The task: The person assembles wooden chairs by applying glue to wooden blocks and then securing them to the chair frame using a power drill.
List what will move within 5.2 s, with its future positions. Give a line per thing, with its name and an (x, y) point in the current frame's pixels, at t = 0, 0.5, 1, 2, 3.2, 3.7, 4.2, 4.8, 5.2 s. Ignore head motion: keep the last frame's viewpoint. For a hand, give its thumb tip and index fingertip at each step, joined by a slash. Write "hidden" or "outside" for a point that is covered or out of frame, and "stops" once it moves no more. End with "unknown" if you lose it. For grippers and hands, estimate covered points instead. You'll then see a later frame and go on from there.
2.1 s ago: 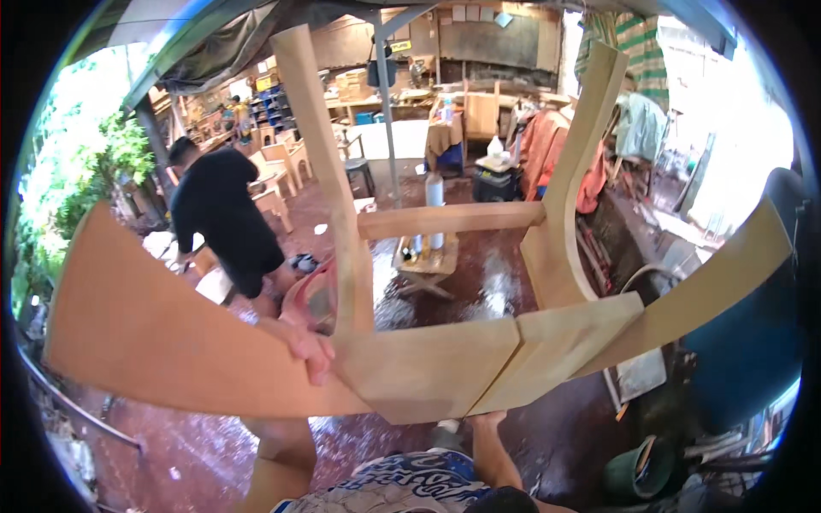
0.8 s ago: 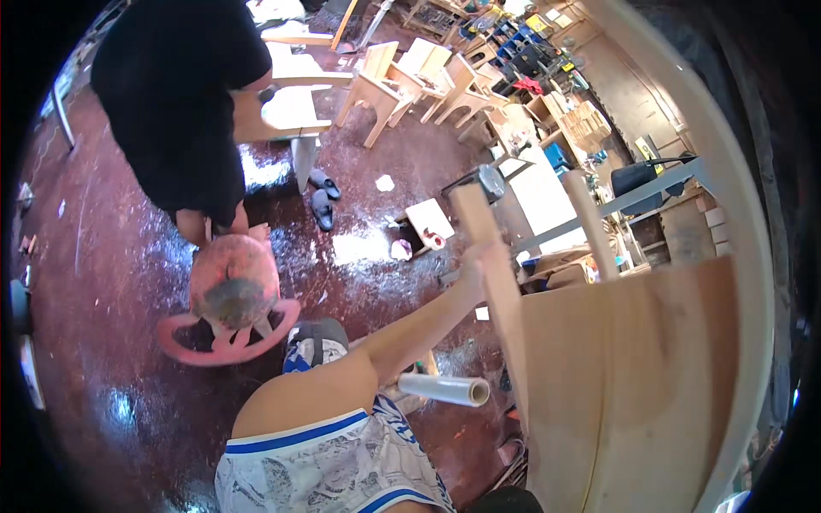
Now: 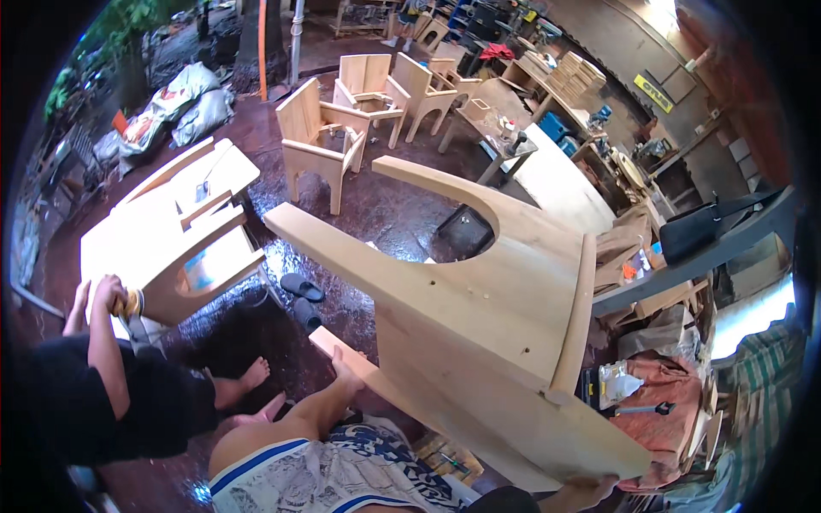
wooden armchair frame: (481, 314) (497, 201) (482, 132) (456, 152) (438, 114) (438, 116) (432, 126) (437, 125) (449, 127)
dark plastic stool: (464, 235) hidden hidden hidden (494, 200) hidden hidden hidden hidden
left hand: (337, 346)/(361, 350) (370, 235)/(386, 241) (393, 176)/(397, 186) (402, 175)/(401, 180) (415, 101)/(408, 92) (412, 96)/(402, 96) (417, 107)/(407, 99) (430, 162)/(424, 163) (459, 163)/(447, 158)
right hand: (603, 480)/(600, 479) (602, 281)/(615, 278) (534, 109)/(550, 111) (483, 125)/(490, 126) (485, 200)/(485, 206) (471, 149)/(477, 145) (471, 145)/(474, 142) (471, 142)/(474, 136) (475, 136)/(477, 132)

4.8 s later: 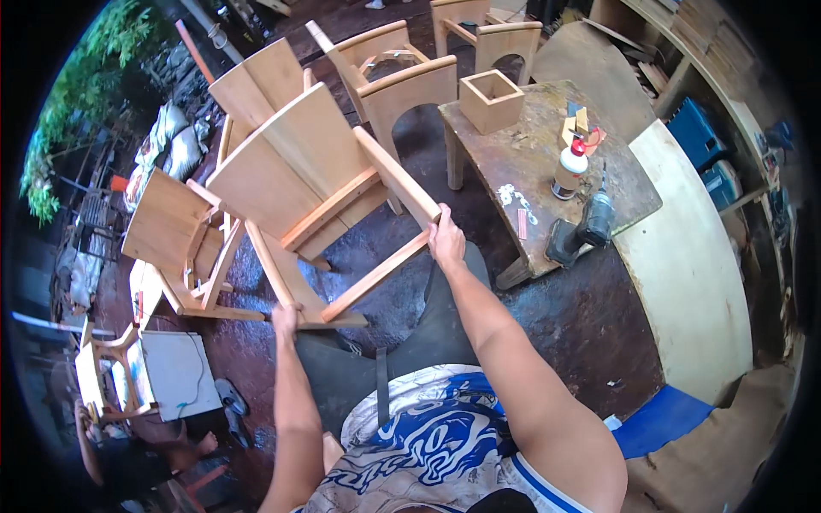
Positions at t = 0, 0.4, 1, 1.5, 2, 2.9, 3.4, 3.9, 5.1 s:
wooden armchair frame: (321, 205) (341, 209) (337, 207) (344, 202) (337, 208) stops
glue bottle with red cap: (571, 169) (571, 169) (579, 168) (550, 166) stops
left hand: (301, 306)/(298, 302) (352, 320)/(323, 309) (336, 283)/(331, 281) stops
right hand: (434, 224)/(445, 205) (458, 197)/(470, 179) (561, 169)/(593, 167) (560, 183)/(573, 173) (591, 180)/(595, 178) (572, 190)/(580, 189) (577, 202)/(580, 198) (568, 206)/(570, 200) (519, 199)/(519, 189)

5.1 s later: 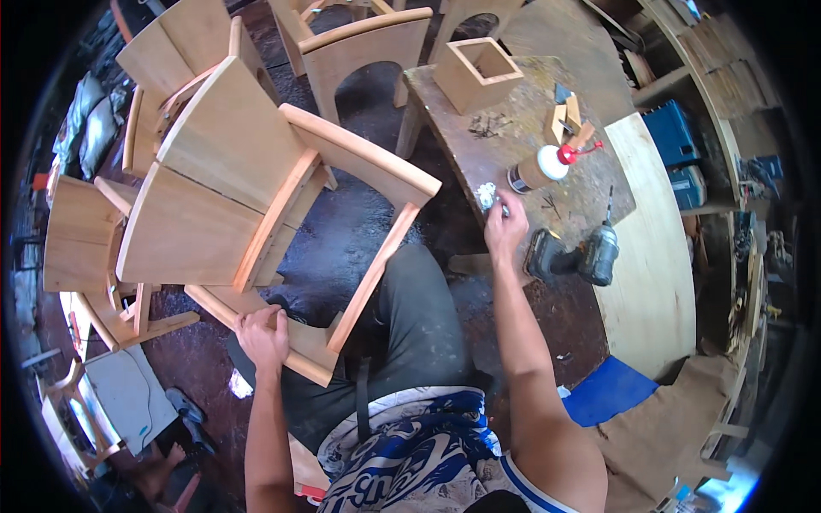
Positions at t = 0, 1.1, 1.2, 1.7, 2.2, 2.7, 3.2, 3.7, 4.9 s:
small bunch of dark screws: (550, 205) (550, 205) (550, 205) (550, 205) (550, 205) (550, 205) (550, 206) (561, 216) (548, 304)
right hand: (502, 204)/(503, 192) (562, 183)/(565, 186) (560, 183)/(563, 184) (587, 172)/(585, 177) (602, 111)/(598, 112) (545, 215)/(553, 198) (548, 208)/(554, 206) (555, 221)/(561, 218) (549, 297)/(547, 296)

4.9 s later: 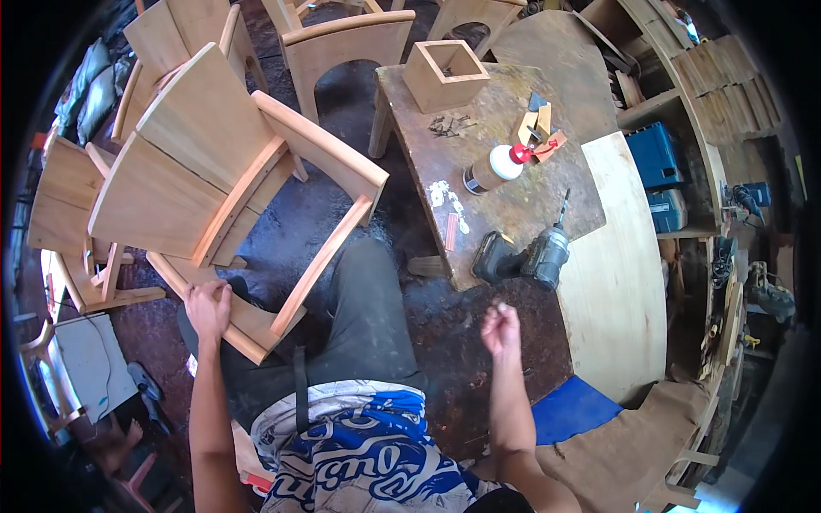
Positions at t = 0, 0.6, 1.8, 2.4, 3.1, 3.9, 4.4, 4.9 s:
angled wooden block: (544, 119) (544, 119) (543, 115) (533, 183) (549, 315) (324, 324) stops
pale angled wooden block: (526, 128) (526, 128) (527, 125) (526, 214) stops
reddish angled wooden block: (550, 146) (550, 146) (556, 137) (555, 193) (552, 202) stops
small bunch of dark screws: (496, 308) (448, 134) hidden hidden hidden hidden hidden hidden
left hand: (226, 287)/(222, 286) (228, 289)/(224, 288) (224, 297)/(221, 298) (223, 293)/(220, 293) (348, 315)/(363, 292) (329, 350)/(335, 326) stops
right hand: (501, 302)/(499, 301) (445, 145)/(454, 147) (522, 141)/(543, 125) (540, 214)/(544, 202) (589, 332)/(591, 311) (456, 239)/(463, 233) (460, 243)/(468, 238) (457, 233)/(465, 233)

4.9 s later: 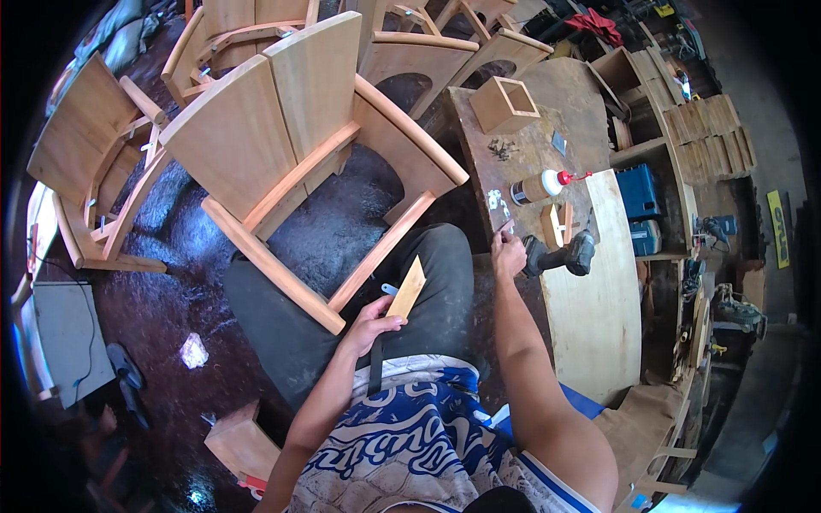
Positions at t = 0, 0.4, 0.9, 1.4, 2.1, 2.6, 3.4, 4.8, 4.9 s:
cordless drill: (566, 255) (566, 255) (566, 255) (566, 255) (566, 255) (566, 255) (566, 255) (576, 276) (576, 275)
angled wooden block: (405, 290) (404, 291) (399, 298) (422, 272) (495, 256) (487, 255) stops
thin pinkish wooden stick: (505, 230) (492, 204) stops
left hand: (400, 320)/(404, 301) (397, 320)/(402, 302) (394, 323)/(398, 305) (422, 297)/(407, 275) (486, 270)/(475, 251) (478, 271)/(469, 253) stops
right hand: (499, 234)/(504, 234) (490, 207)/(493, 209) (500, 186)/(502, 186) (503, 164)/(504, 150) (601, 221)/(601, 218) (586, 207)/(583, 206) (576, 240)/(571, 227) (562, 294)/(558, 281) (561, 292)/(558, 279)

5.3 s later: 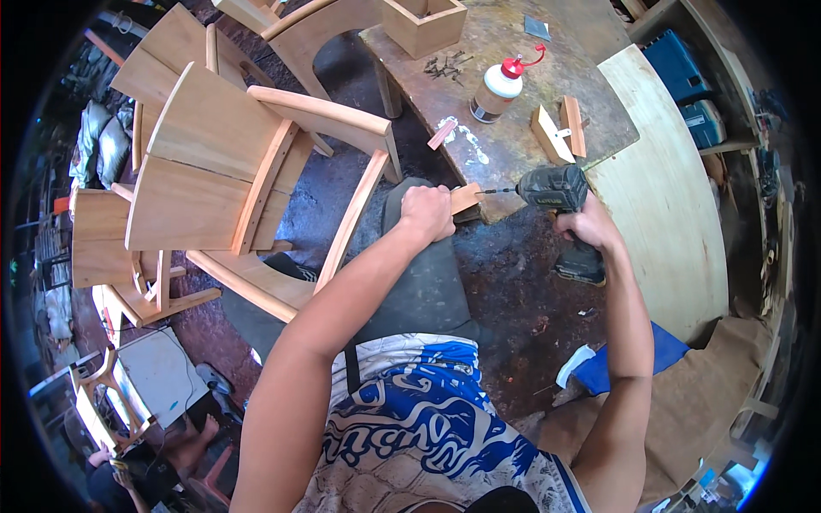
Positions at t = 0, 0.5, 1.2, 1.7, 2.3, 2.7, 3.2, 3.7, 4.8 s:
cordless drill: (559, 199) (557, 194) (545, 178) (541, 181) (536, 184) (531, 184) (530, 183) (534, 179) (539, 180)
right hand: (560, 224)/(553, 206) (560, 221)/(551, 202) (557, 210)/(543, 187) (556, 211)/(543, 189) (551, 209)/(541, 193) (543, 213)/(536, 193) (534, 211)/(534, 189) (534, 210)/(530, 183) (546, 207)/(540, 187)

